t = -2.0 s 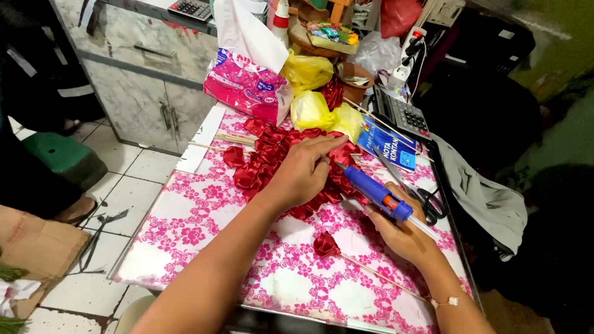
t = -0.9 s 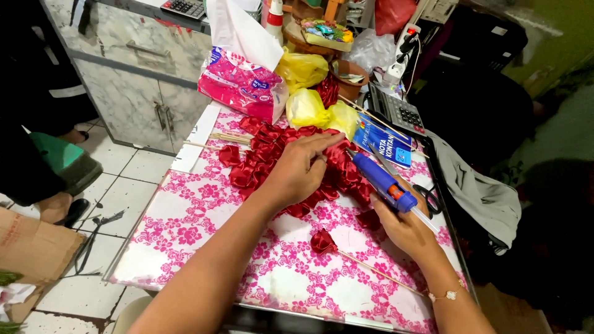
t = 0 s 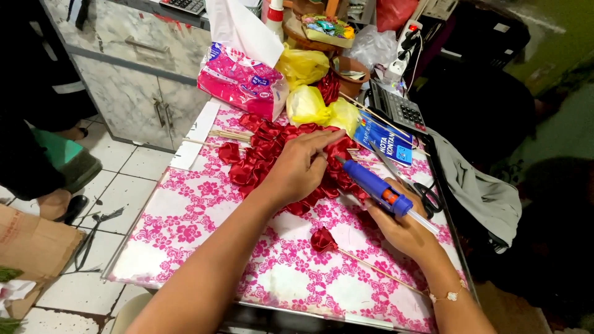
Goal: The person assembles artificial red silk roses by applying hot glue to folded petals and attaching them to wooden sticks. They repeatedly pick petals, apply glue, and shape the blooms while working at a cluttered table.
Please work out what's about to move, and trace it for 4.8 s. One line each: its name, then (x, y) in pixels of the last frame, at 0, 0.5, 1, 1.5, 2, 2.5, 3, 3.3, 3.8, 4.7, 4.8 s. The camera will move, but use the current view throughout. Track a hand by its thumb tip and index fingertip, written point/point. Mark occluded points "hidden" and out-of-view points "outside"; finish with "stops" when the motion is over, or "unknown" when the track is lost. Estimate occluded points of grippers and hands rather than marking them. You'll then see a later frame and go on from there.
blue hot glue gun: (378, 188) (376, 189) (433, 174) (400, 200) (413, 235) stops
red silk rose on a wooden stick: (323, 240) (323, 240) (323, 240) (323, 240) (362, 253) outside outside outside outside outside outside
folded red silk petal: (338, 148) (338, 148) (327, 132) (321, 128) (327, 119) outside outside outside outside hidden hidden
left hand: (320, 155)/(346, 131) (321, 161)/(346, 136) (311, 143)/(326, 111) (307, 141)/(322, 110) (313, 134)/(326, 94) outside/(437, 290) outside outside outside outside outside/(416, 331)
right hand: (368, 200)/(374, 203) (367, 200)/(377, 204) (432, 193)/(439, 182) (415, 226)/(416, 194) (384, 268)/(377, 265) outside outside outside outside outside outside

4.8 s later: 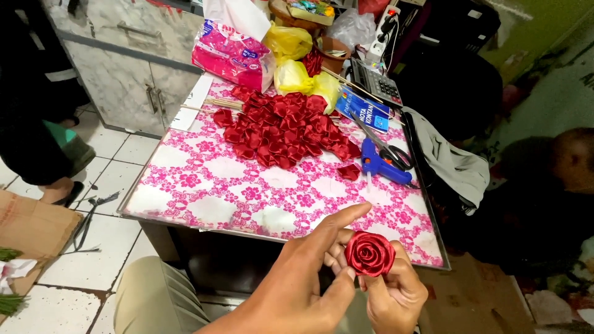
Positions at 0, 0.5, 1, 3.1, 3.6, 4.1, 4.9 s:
red silk rose on a wooden stick: (369, 254) (364, 249) (355, 241) (361, 268) (349, 260) (351, 286) (382, 272)
left hand: (350, 270)/(369, 203) (343, 267)/(361, 202) (343, 257)/(349, 200) (357, 300)/(349, 255) (347, 272)/(342, 260) (343, 298)/(340, 277) (357, 284)/(352, 251)
right hand: (362, 263)/(369, 279) (357, 263)/(361, 263) (350, 257)/(354, 260) (358, 290)/(367, 299) (337, 282)/(344, 281) (339, 298)/(358, 290) (371, 294)/(389, 265)

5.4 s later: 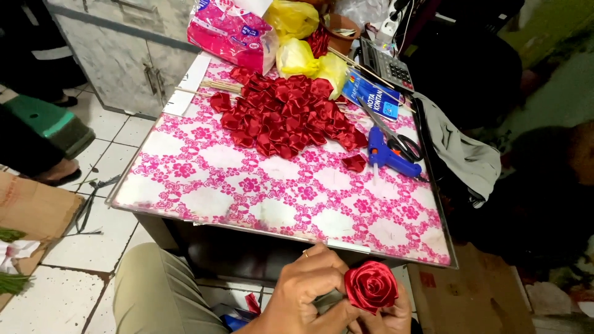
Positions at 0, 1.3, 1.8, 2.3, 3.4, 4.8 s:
red silk rose on a wooden stick: (371, 286) (363, 283) (365, 290) (362, 266) (360, 269) (364, 284)
left hand: (365, 293)/(349, 304) (368, 307)/(349, 300) (365, 310)/(352, 294) (356, 294)/(347, 277) (363, 293)/(359, 275) (361, 296)/(356, 288)
right hand: (356, 302)/(379, 271) (360, 300)/(365, 289) unknown

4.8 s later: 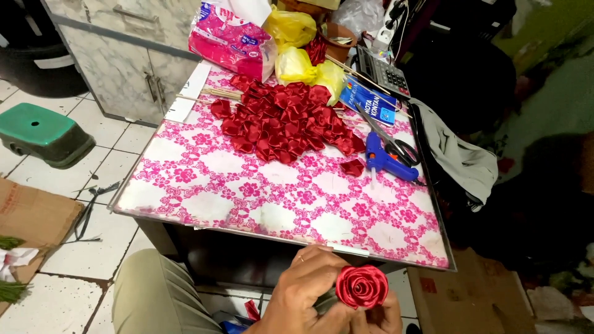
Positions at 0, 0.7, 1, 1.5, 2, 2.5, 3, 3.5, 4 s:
blue hot glue gun: (383, 160) (383, 160) (383, 160) (379, 155) (399, 106) (367, 128) stops
red silk rose on a wooden stick: (362, 287) (324, 206) (311, 191) stops
folded red silk petal: hidden hidden hidden (327, 119) (313, 89) (321, 94) (326, 101) stops
left hand: (358, 296)/(354, 288) (300, 159)/(299, 140) (326, 134)/(333, 113) (320, 136)/(316, 124) (306, 100)/(305, 78) (307, 99)/(330, 84) (312, 107)/(337, 89) stops
right hand: (355, 298)/(362, 295) (356, 222)/(351, 218) (340, 208)/(336, 202) (392, 181)/(389, 152) (390, 133)/(401, 110) (352, 147)/(358, 150) (354, 153)/(360, 171) (352, 155)/(360, 172) (356, 151)/(361, 166)

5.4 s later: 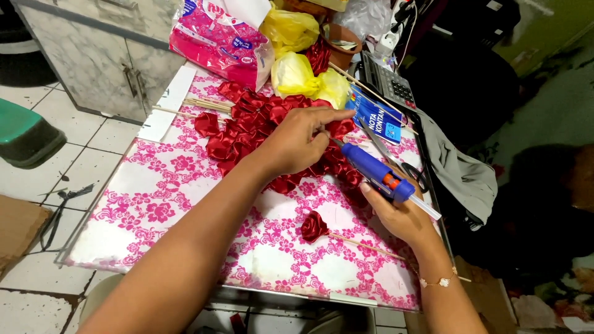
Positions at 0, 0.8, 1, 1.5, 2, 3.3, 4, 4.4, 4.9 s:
blue hot glue gun: (378, 173) (376, 170) (401, 157) (383, 184) (395, 195) stops
red silk rose on a wooden stick: (314, 225) (314, 225) (314, 225) (314, 225) (432, 292) outside (428, 312) (436, 307) (406, 300)
folded red silk petal: (339, 129) (341, 129) (337, 117) (324, 110) (366, 138) outside hidden hidden hidden
left hand: (321, 136)/(353, 115) (323, 136)/(355, 115) (318, 127)/(346, 100) (309, 121)/(334, 91) (345, 150)/(381, 90) outside/(490, 308) outside/(437, 257) outside/(419, 271) outside
right hand: (365, 188)/(372, 199) (365, 178)/(382, 183) (397, 188)/(406, 165) (379, 213)/(374, 192) (446, 315)/(436, 309) outside (420, 331)/outside outside outside/(424, 310)

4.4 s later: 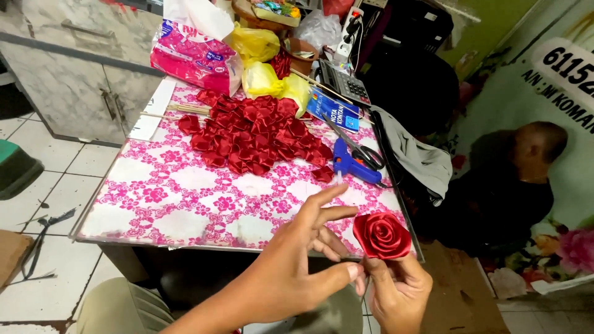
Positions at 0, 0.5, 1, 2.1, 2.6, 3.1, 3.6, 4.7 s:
blue hot glue gun: (350, 163) (350, 163) (350, 163) (350, 163) (350, 163) (350, 163) (346, 159) (360, 121)
red silk rose on a wooden stick: (382, 236) (357, 228) (329, 213) (304, 215) (311, 196) (288, 169) (289, 175) (289, 175)
folded red silk petal: hidden hidden hidden hidden hidden hidden (274, 117) (317, 137)
left hand: (358, 269)/(348, 183) (343, 246)/(347, 241) (323, 232)/(309, 246) (315, 234)/(298, 240) (317, 245)/(308, 201) (268, 124)/(267, 107) (272, 125)/(268, 120) (304, 121)/(319, 105)
right hand: (366, 255)/(364, 260) (350, 259)/(371, 234) (326, 252)/(331, 235) (307, 248)/(314, 242) (321, 229)/(325, 213) (300, 192)/(299, 178) (361, 185)/(356, 158) (329, 140)/(339, 129)

